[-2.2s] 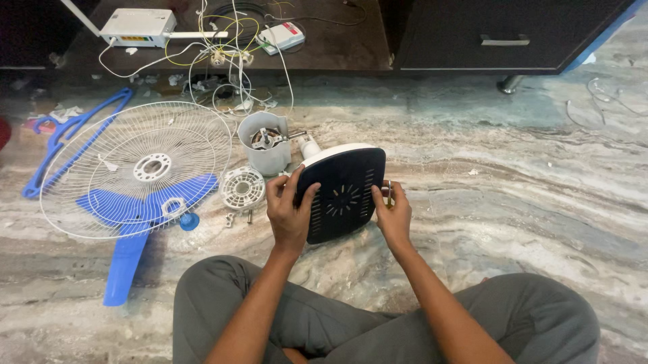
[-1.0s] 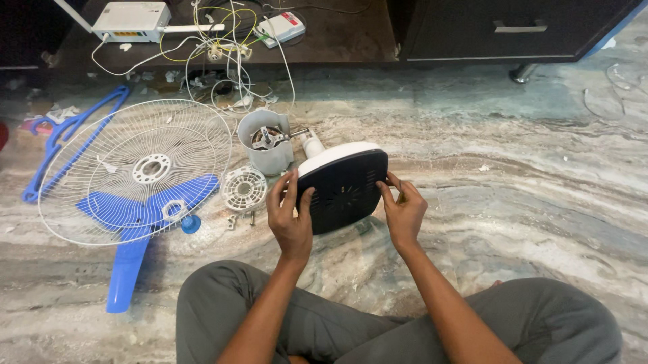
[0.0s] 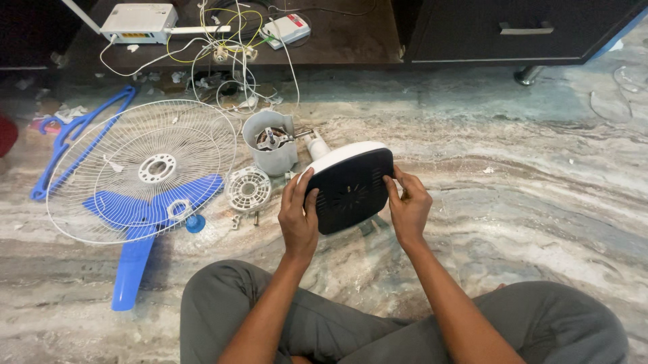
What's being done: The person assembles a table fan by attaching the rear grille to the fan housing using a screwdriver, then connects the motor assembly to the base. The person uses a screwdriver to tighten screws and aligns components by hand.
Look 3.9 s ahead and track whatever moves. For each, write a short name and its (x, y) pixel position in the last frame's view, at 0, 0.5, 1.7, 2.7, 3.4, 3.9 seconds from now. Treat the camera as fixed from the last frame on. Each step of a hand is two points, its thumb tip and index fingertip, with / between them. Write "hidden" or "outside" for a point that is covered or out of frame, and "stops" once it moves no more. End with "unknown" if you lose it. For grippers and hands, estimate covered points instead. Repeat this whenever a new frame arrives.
white fan base with black bottom plate: (348, 188) (349, 189) (338, 191) (344, 188) (346, 189) (334, 191)
yellow-handled screwdriver: (404, 190) (404, 185) (380, 207) (380, 211) (379, 212) (384, 195)
left hand: (317, 191)/(310, 170) (319, 190)/(314, 170) (322, 194)/(302, 169) (325, 221)/(313, 192) (329, 208)/(309, 181) (314, 180)/(299, 159)
right hand: (385, 179)/(392, 166) (382, 178)/(392, 161) (356, 214)/(370, 179) (365, 220)/(374, 196) (367, 221)/(377, 203) (356, 195)/(367, 170)

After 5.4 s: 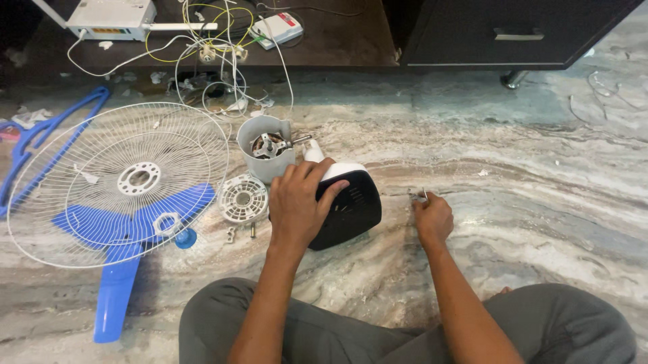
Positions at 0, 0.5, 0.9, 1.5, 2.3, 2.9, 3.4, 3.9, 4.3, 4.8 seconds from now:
white fan base with black bottom plate: (336, 203) (329, 204) (328, 202) (327, 204) (330, 204) (337, 206) (349, 202) stops
yellow-handled screwdriver: (426, 198) (422, 192) (386, 198) (387, 197) (388, 194) (400, 191) (402, 196) (404, 188) stops
small silver screw: (413, 197) (402, 180) (356, 183) (356, 180) (358, 179) (371, 174) (380, 170) stops
left hand: (346, 184)/(328, 162) (344, 184)/(327, 162) (345, 183)/(329, 161) (346, 185)/(327, 163) (349, 186)/(331, 163) (354, 184)/(339, 162) (376, 173)/(375, 153) (379, 176)/(387, 155) stops
right hand: (415, 203)/(421, 196) (403, 181)/(407, 182) (355, 185)/(362, 181) (356, 185)/(361, 181) (360, 180)/(364, 178) (385, 196)/(399, 179) (396, 203)/(401, 189) (401, 189)/(403, 179) stops

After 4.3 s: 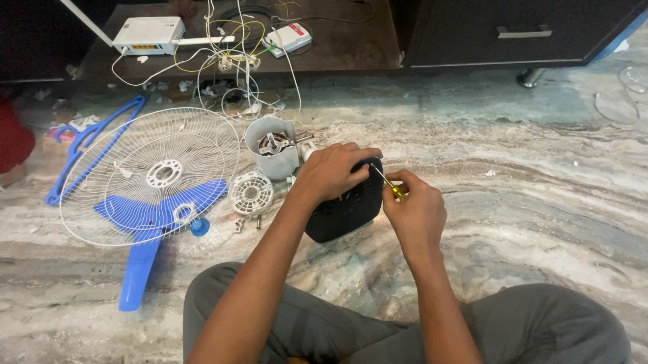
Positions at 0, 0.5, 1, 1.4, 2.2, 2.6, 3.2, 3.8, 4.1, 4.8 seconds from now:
right hand: (388, 185)/(389, 175) (386, 185)/(388, 175) (381, 181)/(384, 173) (380, 179)/(382, 179) (385, 175)/(386, 176) (381, 187)/(387, 180) (372, 189)/(390, 176) (385, 175)/(387, 173) (382, 191)/(387, 180) (378, 180)/(383, 185)

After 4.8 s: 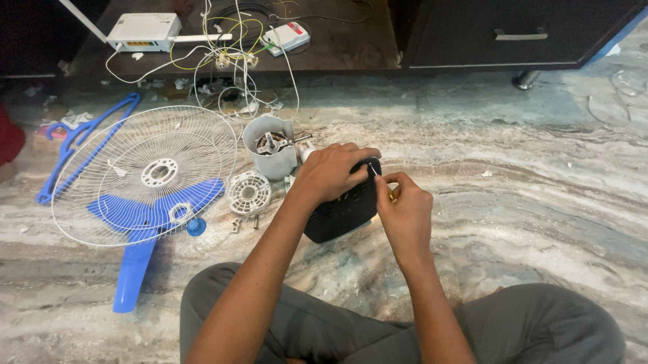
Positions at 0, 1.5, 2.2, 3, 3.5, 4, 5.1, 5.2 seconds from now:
right hand: (380, 180)/(384, 186) (388, 176)/(385, 181) (383, 179)/(383, 182) (379, 183)/(384, 181) (391, 180)/(377, 180) (383, 184)/(387, 178) (387, 184)/(392, 178) (385, 178)/(390, 173)

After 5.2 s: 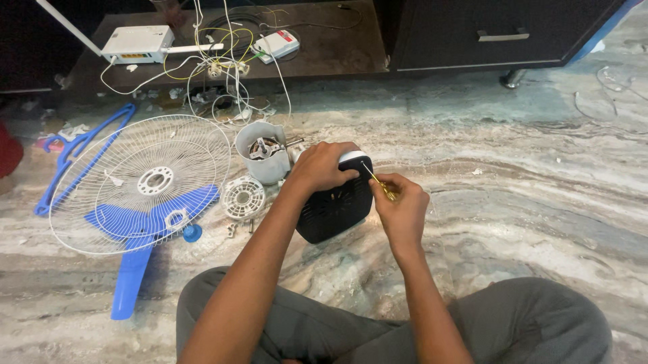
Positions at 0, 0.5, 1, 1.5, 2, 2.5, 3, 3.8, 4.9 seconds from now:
right hand: (372, 178)/(377, 173) (381, 179)/(366, 184) (371, 180)/(376, 174) (379, 175)/(374, 181) (375, 178)/(382, 172) (368, 181)/(384, 174) (379, 177)/(384, 170) (380, 185)/(387, 177) (377, 176)/(382, 172)

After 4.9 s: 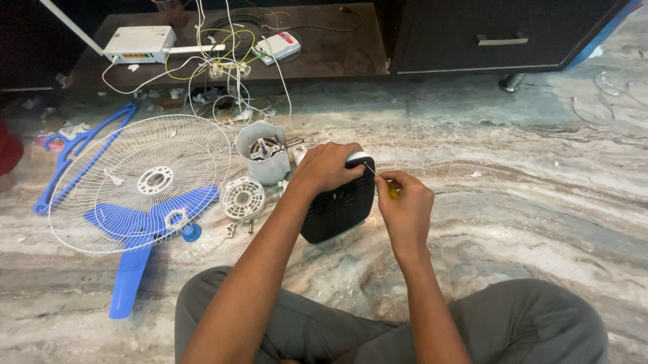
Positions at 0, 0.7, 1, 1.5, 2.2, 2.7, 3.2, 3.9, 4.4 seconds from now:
yellow-handled screwdriver: (386, 185) (432, 185) (414, 187) (414, 189) (396, 170) (320, 197) (318, 195) (311, 195) (310, 201)
small silver screw: hidden hidden hidden (404, 191) (382, 164) (301, 192) (301, 189) hidden hidden
left hand: (361, 171)/(360, 155) (365, 171)/(358, 154) (361, 173)/(353, 156) (345, 182)/(349, 150) (315, 193)/(297, 162) (306, 197)/(295, 166) stops
right hand: (378, 177)/(382, 173) (422, 180)/(433, 187) (409, 189)/(414, 188) (412, 195)/(408, 191) (384, 167)/(388, 165) (305, 197)/(309, 189) (303, 192)/(306, 185) (302, 194)/(304, 186) (307, 200)/(305, 188)

